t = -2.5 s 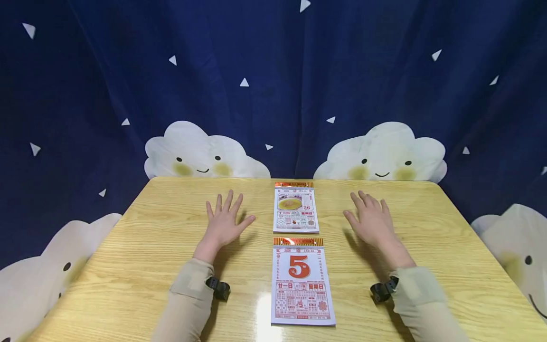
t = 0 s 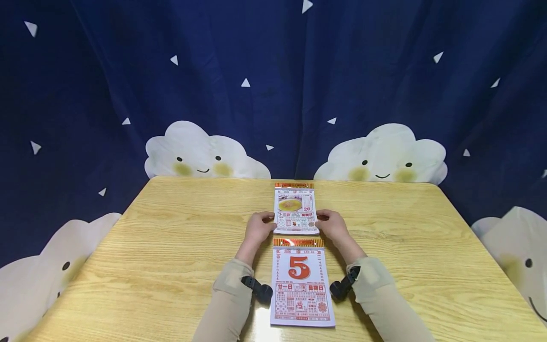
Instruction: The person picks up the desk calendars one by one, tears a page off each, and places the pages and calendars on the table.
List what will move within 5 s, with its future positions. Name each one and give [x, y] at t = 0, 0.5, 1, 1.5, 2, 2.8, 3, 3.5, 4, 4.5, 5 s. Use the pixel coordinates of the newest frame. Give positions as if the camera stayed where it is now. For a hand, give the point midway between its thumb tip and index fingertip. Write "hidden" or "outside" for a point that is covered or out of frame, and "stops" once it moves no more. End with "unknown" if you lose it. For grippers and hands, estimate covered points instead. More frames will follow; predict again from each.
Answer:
small tear-off calendar (26/27): [296, 208] [297, 206] [296, 198] [297, 196] [298, 194] [297, 195] stops
calendar page 26 with soup picture: [296, 211] [297, 209] [296, 201] [297, 199] [298, 197] [297, 199] [297, 199] [296, 198] [297, 199] [296, 198] [294, 187]
left hand: [277, 220] [281, 216] [276, 211] [277, 209] [276, 206] [274, 201] stops
right hand: [319, 219] [320, 215] [320, 209] [321, 208] [323, 201] [324, 202] [323, 200] [295, 230] [295, 230] [297, 228] [305, 203]

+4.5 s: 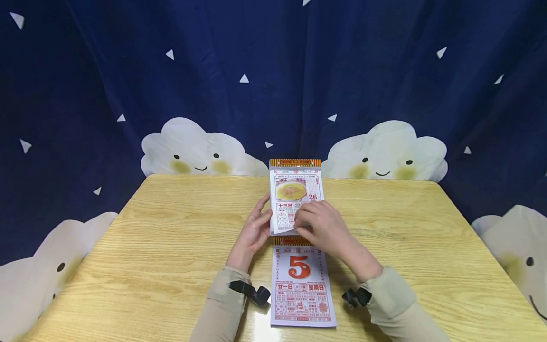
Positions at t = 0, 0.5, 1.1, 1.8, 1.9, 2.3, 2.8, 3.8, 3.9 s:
calendar page 26 with soup picture: [297, 198] [294, 187] [307, 180] [315, 179] [316, 179] [317, 174] [318, 168] [326, 163] [327, 163]
right hand: [298, 228] [305, 203] [322, 177] [334, 170] [336, 169] [335, 160] [332, 148] [340, 144] [340, 144]

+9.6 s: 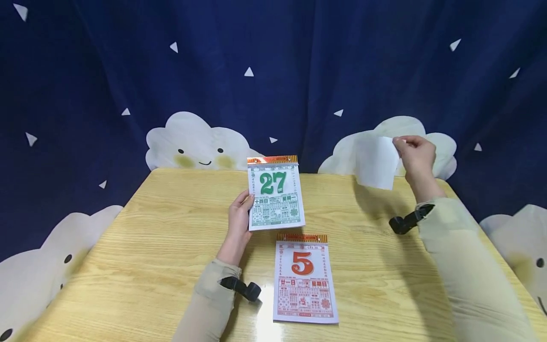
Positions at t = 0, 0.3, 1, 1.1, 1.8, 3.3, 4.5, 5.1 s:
small tear-off calendar (26/27): [275, 192] [278, 193] [282, 199] [281, 199] [284, 202] [295, 205] stops
calendar page 26 with soup picture: [377, 161] [382, 167] [358, 170] [355, 173] [347, 193] [348, 203] [349, 209] [349, 209]
left hand: [256, 191] [258, 191] [264, 194] [265, 194] [269, 194] [274, 201] [268, 217] [278, 244]
right hand: [398, 139] [396, 144] [362, 164] [358, 169] [335, 201] [326, 221] [337, 226] [332, 248]

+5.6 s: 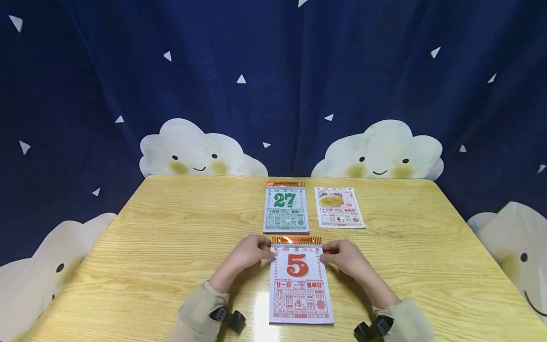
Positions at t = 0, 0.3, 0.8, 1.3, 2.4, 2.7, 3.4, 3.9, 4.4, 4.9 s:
large tear-off calendar (5/6): [299, 278] [298, 271] [295, 256] [294, 240] [298, 206] stops
calendar page with red 5: [299, 282] [298, 274] [295, 260] [294, 244] [298, 211] [298, 212] [295, 207] stops
left hand: [275, 250] [277, 244] [273, 233] [271, 219] [271, 193] [271, 195] stops
right hand: [323, 253] [323, 246] [323, 236] [322, 221] [327, 188] [327, 185] [288, 236] [292, 244] [297, 239] [298, 234]

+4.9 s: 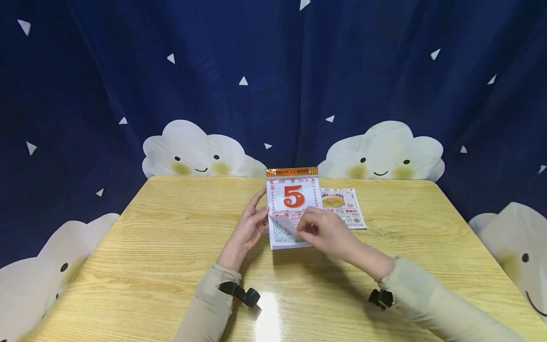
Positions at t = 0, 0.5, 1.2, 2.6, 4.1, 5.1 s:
large tear-off calendar (5/6): [296, 207] [295, 208] [293, 208] [290, 206] [281, 204] [273, 220]
calendar page with red 5: [296, 206] [295, 203] [306, 194] [322, 180] [337, 165] [360, 182]
left hand: [270, 198] [270, 198] [268, 197] [264, 195] [257, 197] [250, 208]
right hand: [300, 234] [305, 218] [324, 186] [348, 169] [369, 152] [387, 168]

